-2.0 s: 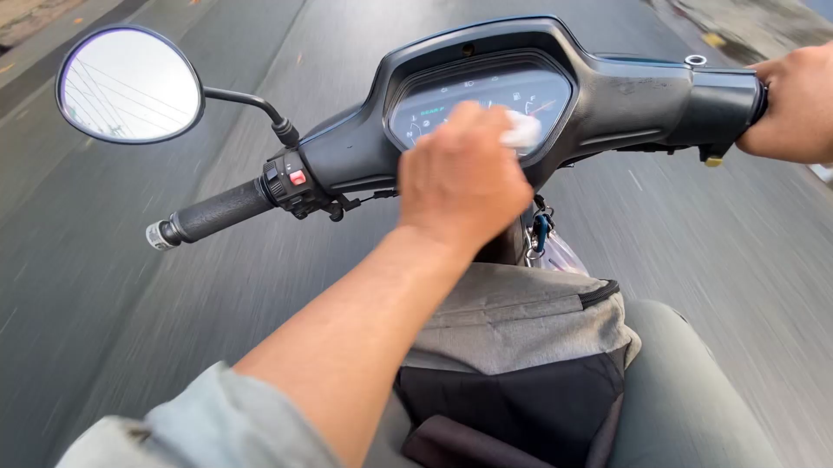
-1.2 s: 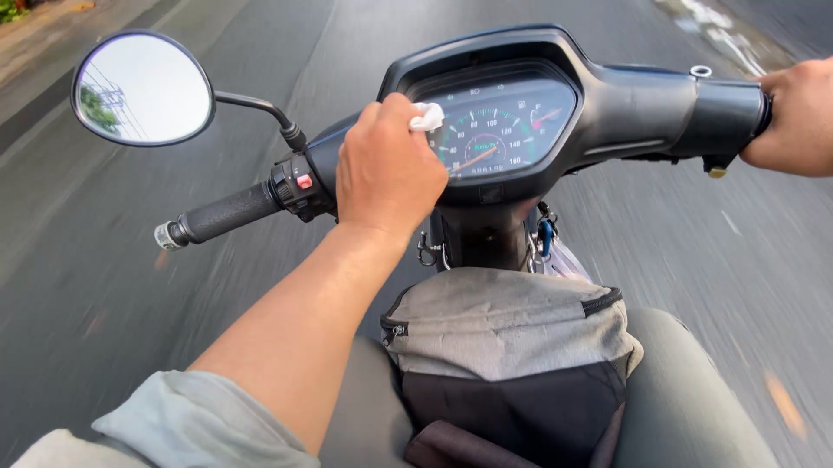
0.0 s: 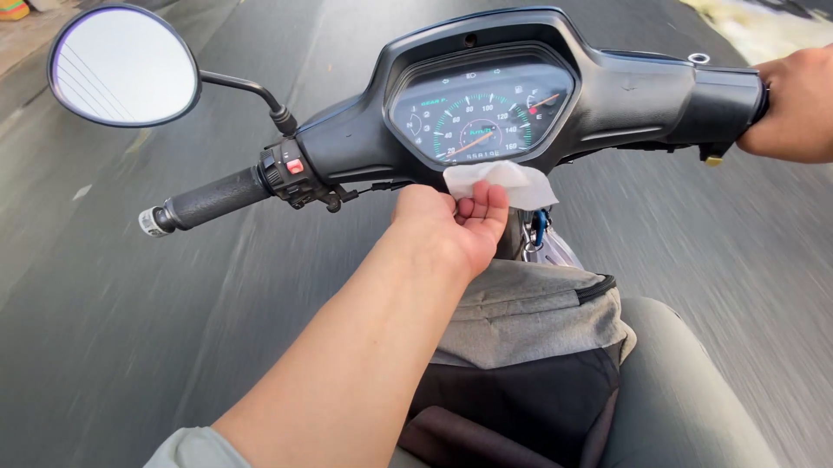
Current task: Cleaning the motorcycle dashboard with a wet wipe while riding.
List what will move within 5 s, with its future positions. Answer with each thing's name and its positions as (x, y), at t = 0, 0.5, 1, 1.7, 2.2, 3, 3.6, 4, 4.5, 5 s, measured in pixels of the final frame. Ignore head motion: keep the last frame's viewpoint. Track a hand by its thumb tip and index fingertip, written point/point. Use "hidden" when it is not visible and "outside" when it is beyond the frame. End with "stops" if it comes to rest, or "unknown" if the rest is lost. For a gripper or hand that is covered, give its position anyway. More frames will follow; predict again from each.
white wet wipe: (501, 182) (497, 214) (511, 217) (566, 174) (476, 162) (531, 87) (435, 78) (448, 60) (563, 101) (506, 82)
left hand: (451, 201)/(470, 182) (454, 204)/(473, 189) (472, 205)/(486, 191) (521, 199)/(529, 189) (448, 117)/(433, 115) (505, 122)/(507, 107) (433, 82)/(420, 79) (446, 97)/(430, 67) (535, 143)/(545, 103) (528, 68)/(526, 51)
right hand: (744, 137)/(751, 111) (757, 140)/(754, 102) (760, 146)/(744, 102) (751, 139)/(745, 99) (760, 147)/(745, 105) (763, 135)/(755, 106) (753, 148)/(745, 109) (756, 134)/(749, 110) (755, 140)/(751, 99) (763, 138)/(769, 113)

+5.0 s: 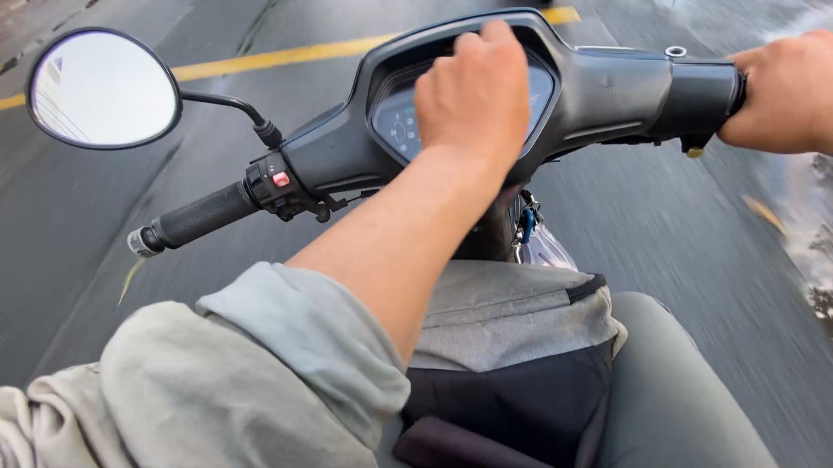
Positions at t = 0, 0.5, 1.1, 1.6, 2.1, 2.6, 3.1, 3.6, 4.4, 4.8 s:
white wet wipe: (474, 84) (426, 70) (423, 78) (407, 66) (431, 61) (552, 60) (536, 56) (521, 100) (434, 140) (442, 93)
left hand: (495, 69)/(491, 54) (418, 98)/(411, 81) (425, 99)/(419, 88) (394, 91)/(401, 80) (415, 76)/(421, 69) (532, 104)/(537, 85) (510, 71)/(529, 51) (505, 97)/(521, 97) (525, 224)/(499, 129) (576, 144)/(513, 59)
right hand: (730, 123)/(735, 99) (738, 124)/(733, 95) (722, 123)/(715, 86) (738, 122)/(736, 97) (731, 121)/(722, 87) (740, 125)/(734, 97) (733, 122)/(729, 92) (732, 126)/(724, 100) (723, 132)/(716, 96) (724, 125)/(718, 92)

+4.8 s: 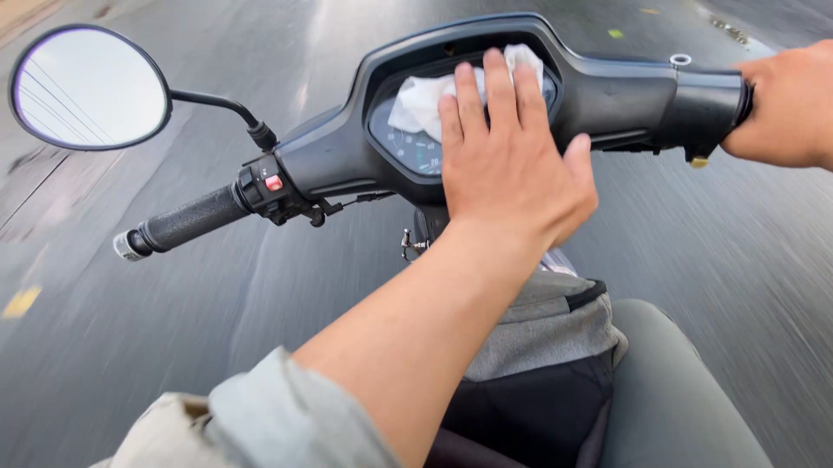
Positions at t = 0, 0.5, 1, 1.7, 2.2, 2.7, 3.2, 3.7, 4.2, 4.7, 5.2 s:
white wet wipe: (449, 95) (463, 107) (457, 134) (457, 95) (449, 138) (453, 102) (446, 80) (448, 90) (445, 126) (429, 156) (413, 150)
left hand: (586, 149)/(523, 61) (594, 177)/(537, 81) (575, 221)/(528, 120) (594, 131)/(526, 51) (578, 198)/(505, 111) (581, 156)/(506, 78) (579, 121)/(504, 49) (580, 146)/(508, 54) (573, 206)/(514, 107) (565, 244)/(497, 139) (536, 217)/(468, 121)
right hand: (730, 133)/(724, 99) (740, 140)/(727, 107) (731, 137)/(717, 97) (733, 137)/(721, 99) (726, 127)/(731, 106) (734, 130)/(720, 83) (726, 137)/(744, 108) (729, 131)/(724, 96) (728, 138)/(711, 95) (728, 138)/(712, 104) (734, 134)/(721, 106)

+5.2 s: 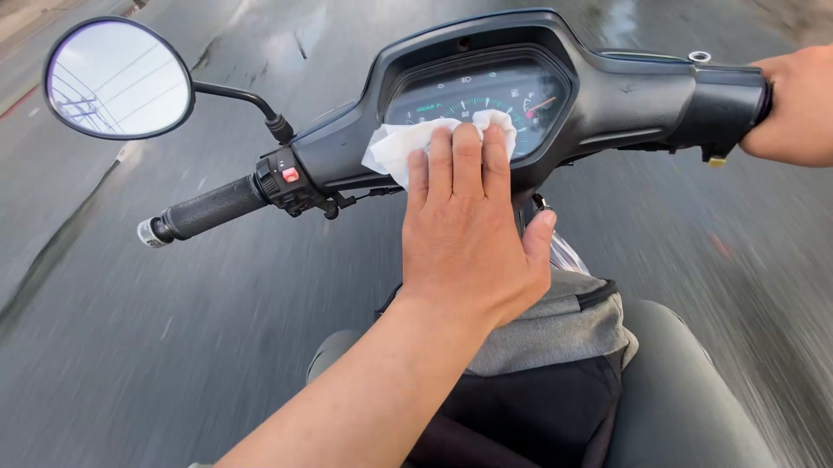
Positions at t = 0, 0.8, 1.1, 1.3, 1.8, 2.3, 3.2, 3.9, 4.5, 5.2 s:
white wet wipe: (427, 146) (392, 100) (401, 146) (399, 94) (411, 142) (418, 136) (426, 102) (439, 143) (394, 153) (426, 114)
left hand: (543, 211)/(479, 118) (510, 131)/(436, 80) (541, 195)/(456, 123) (529, 120)/(444, 62) (550, 204)/(474, 123) (553, 209)/(477, 119) (566, 163)/(483, 79) (586, 217)/(511, 120) (553, 185)/(447, 119) (592, 143)/(505, 77)
right hand: (743, 135)/(730, 108) (742, 145)/(727, 111) (750, 151)/(733, 117) (754, 148)/(751, 115) (751, 147)/(739, 114) (741, 148)/(726, 109) (749, 151)/(734, 114) (748, 147)/(729, 108) (754, 148)/(736, 112) (774, 138)/(748, 113)

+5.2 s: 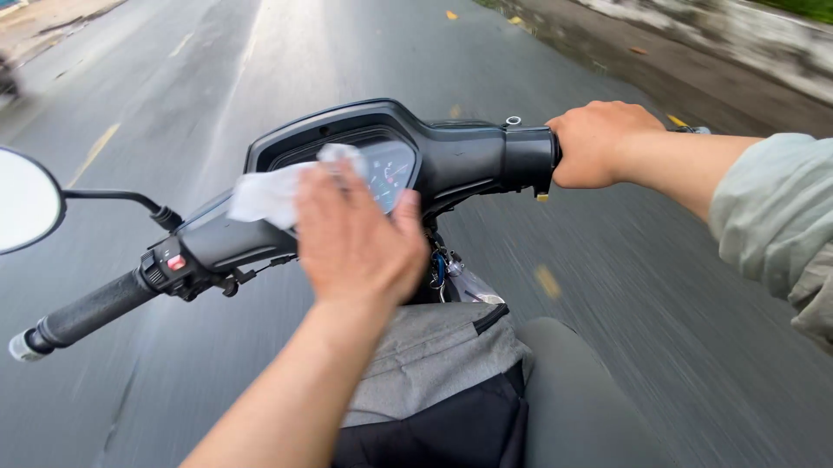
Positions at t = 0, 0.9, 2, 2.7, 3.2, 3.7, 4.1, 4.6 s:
white wet wipe: (286, 190) (250, 172) (299, 224) (241, 228) (285, 219) (330, 184) (268, 168) (232, 202)
left hand: (426, 195)/(352, 151) (363, 193)/(287, 146) (411, 285)/(348, 215) (367, 262)/(293, 207) (404, 278)/(337, 204) (447, 242)/(383, 175) (384, 180)/(319, 147) (348, 190)/(278, 174)

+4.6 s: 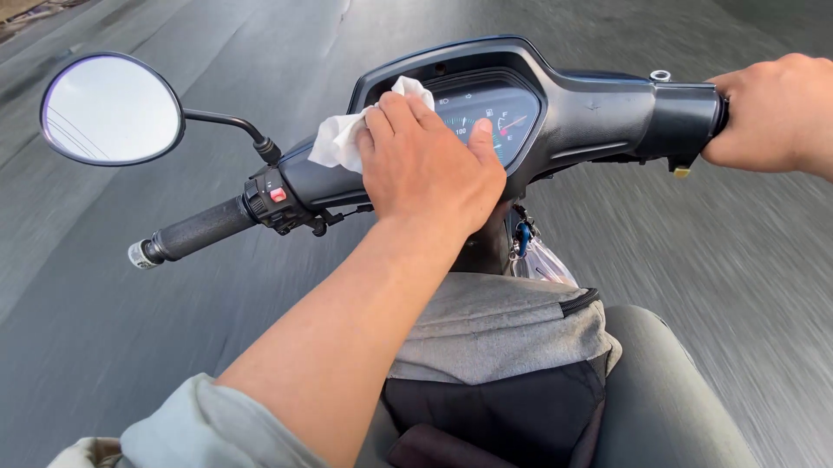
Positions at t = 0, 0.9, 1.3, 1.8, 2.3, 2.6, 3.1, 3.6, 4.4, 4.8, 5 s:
white wet wipe: (361, 130) (454, 247) (481, 231) (514, 217) (525, 204) (521, 210) (358, 194) (459, 100) (474, 130) (365, 177) (366, 135)
left hand: (487, 129)/(407, 106) (363, 147)/(402, 114) (350, 192)/(412, 174) (348, 187)/(430, 174) (366, 208)/(438, 194) (386, 198)/(427, 166) (504, 194)/(401, 158) (516, 206)/(519, 120) (467, 261)/(523, 176) (426, 265)/(417, 181) (462, 183)/(412, 118)
right hand: (720, 149)/(706, 108) (716, 150)/(711, 110) (721, 147)/(720, 116) (720, 149)/(710, 117) (717, 150)/(702, 110) (718, 150)/(706, 119) (719, 149)/(703, 114) (716, 153)/(708, 119) (715, 151)/(699, 114) (716, 151)/(720, 125) (716, 145)/(709, 113)

